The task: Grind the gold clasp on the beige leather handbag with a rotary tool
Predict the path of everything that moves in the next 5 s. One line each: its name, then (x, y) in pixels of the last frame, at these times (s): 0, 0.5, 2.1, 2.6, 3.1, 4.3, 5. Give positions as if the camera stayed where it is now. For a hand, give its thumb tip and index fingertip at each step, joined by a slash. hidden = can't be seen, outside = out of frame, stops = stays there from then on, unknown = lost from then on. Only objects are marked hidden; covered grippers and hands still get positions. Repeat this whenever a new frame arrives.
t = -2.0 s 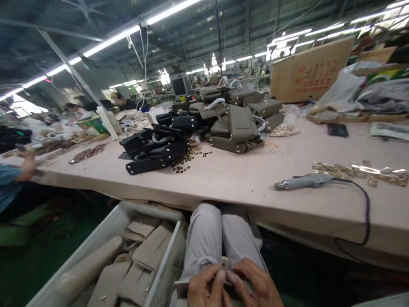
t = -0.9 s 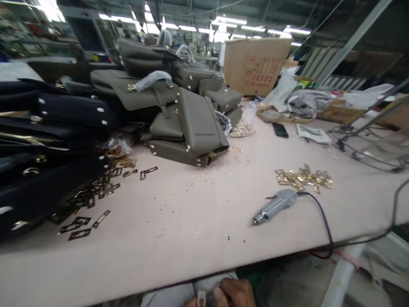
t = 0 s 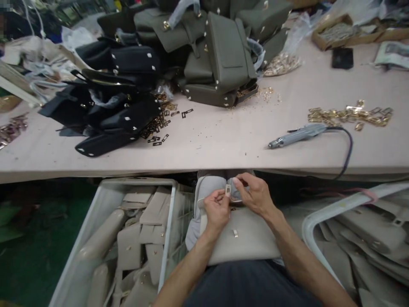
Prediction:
beige leather handbag: (239, 234) (242, 237) hidden hidden (207, 219) (226, 236) (229, 235)
bunch of gold clasp plates: hidden hidden hidden hidden (156, 140) (184, 147) (184, 147)
right hand: (236, 180)/(237, 183) (230, 183)/(232, 188) (143, 138)/(151, 131) (144, 139)/(149, 129) (150, 143)/(156, 135) (195, 138)/(191, 133) (198, 143)/(193, 137)

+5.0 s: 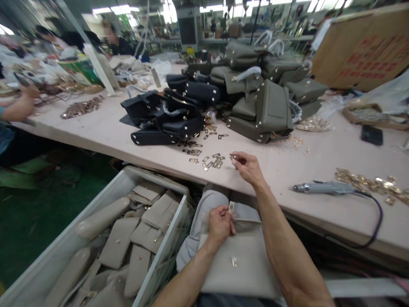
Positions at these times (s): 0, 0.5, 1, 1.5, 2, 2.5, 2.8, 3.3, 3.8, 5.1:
beige leather handbag: (238, 260) (238, 257) (237, 258) (236, 257) (237, 258) (238, 257) (238, 258) (238, 258) (238, 258) (245, 253)
gold rectangular clasp plate: (233, 158) (241, 204) (234, 208) (233, 208) (233, 209) (234, 208) stops
right hand: (234, 162)/(230, 156) (242, 198)/(242, 198) (236, 202)/(235, 202) (236, 203)/(235, 202) (236, 203)/(236, 202) (237, 203)/(236, 203) (237, 204)/(236, 202) (239, 205)/(235, 203) (239, 205)/(235, 203) (318, 180)/(338, 188)

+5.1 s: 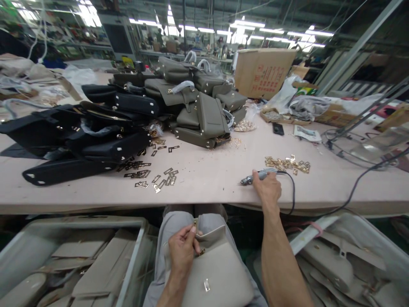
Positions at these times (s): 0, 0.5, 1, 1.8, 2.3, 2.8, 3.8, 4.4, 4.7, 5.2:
beige leather handbag: (211, 275) (211, 270) (208, 269) (209, 267) (209, 266) (209, 271) (210, 275) (211, 274) (211, 276) (212, 278)
right hand: (255, 172)/(268, 175) (249, 165)/(257, 164) (210, 174)/(212, 165) (200, 177)/(208, 165) (192, 165)/(200, 155) (198, 178)/(205, 166) (197, 172)/(204, 159) (204, 178)/(207, 166) (252, 165)/(266, 167) (254, 170)/(263, 171)

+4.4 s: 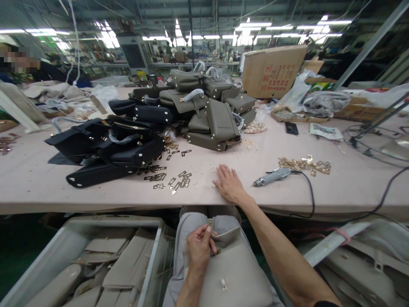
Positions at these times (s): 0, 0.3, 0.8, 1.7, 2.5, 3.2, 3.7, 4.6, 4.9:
beige leather handbag: (228, 273) (228, 275) (229, 277) (229, 278) (229, 277) (229, 278) (228, 279) (224, 283) (223, 284)
gray corded rotary tool: (273, 177) (271, 178) (276, 174) (267, 182) (266, 182) (265, 182) (265, 182) (241, 202) (238, 202)
right hand: (217, 179)/(219, 168) (265, 166)/(280, 167) (267, 171)/(277, 172) (264, 173)/(267, 174) (263, 171)/(267, 174) (263, 172)/(265, 175) (264, 171)/(266, 174) (231, 193)/(235, 194) (227, 193)/(230, 194)

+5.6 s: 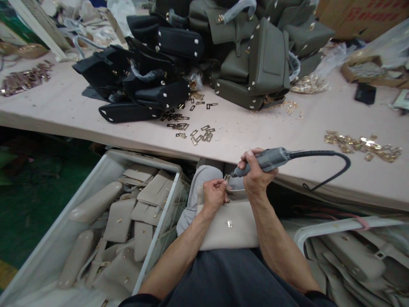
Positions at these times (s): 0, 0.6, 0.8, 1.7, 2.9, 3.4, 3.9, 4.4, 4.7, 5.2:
gray corded rotary tool: (261, 163) (251, 164) (251, 164) (252, 163) (257, 166) (250, 165) (237, 166) (255, 162) (259, 162) (264, 163)
right hand: (249, 151)/(251, 153) (233, 157)/(238, 157) (233, 158)/(238, 158) (234, 156)/(238, 157) (237, 159)/(240, 160) (231, 160)/(234, 160) (220, 166)/(224, 166) (236, 154)/(240, 157) (240, 154)/(243, 157) (245, 154)/(247, 157)

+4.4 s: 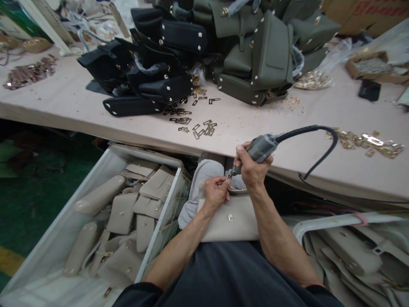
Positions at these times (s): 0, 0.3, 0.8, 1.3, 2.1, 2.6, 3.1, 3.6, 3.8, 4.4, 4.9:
gray corded rotary tool: (256, 153) (260, 152) (264, 153) (261, 155) (293, 154) (248, 160) (246, 161) (245, 160) (245, 160) (247, 162) (246, 166)
left hand: (232, 179)/(231, 183) (233, 179)/(232, 182) (233, 180)/(234, 182) (232, 180)/(235, 183) (236, 175)/(233, 177) (236, 176)/(235, 178) (236, 178)/(239, 180) (236, 181)/(237, 178) (237, 179)/(237, 178) (238, 177)/(238, 179) (237, 179)/(237, 182)
right hand: (237, 145)/(241, 149) (241, 144)/(244, 148) (247, 144)/(248, 148) (244, 145)/(246, 149) (275, 140)/(278, 143) (240, 170)/(244, 170) (236, 172)/(239, 171) (236, 172)/(238, 171) (236, 171)/(238, 170) (238, 174)/(237, 173) (239, 181)/(235, 174)

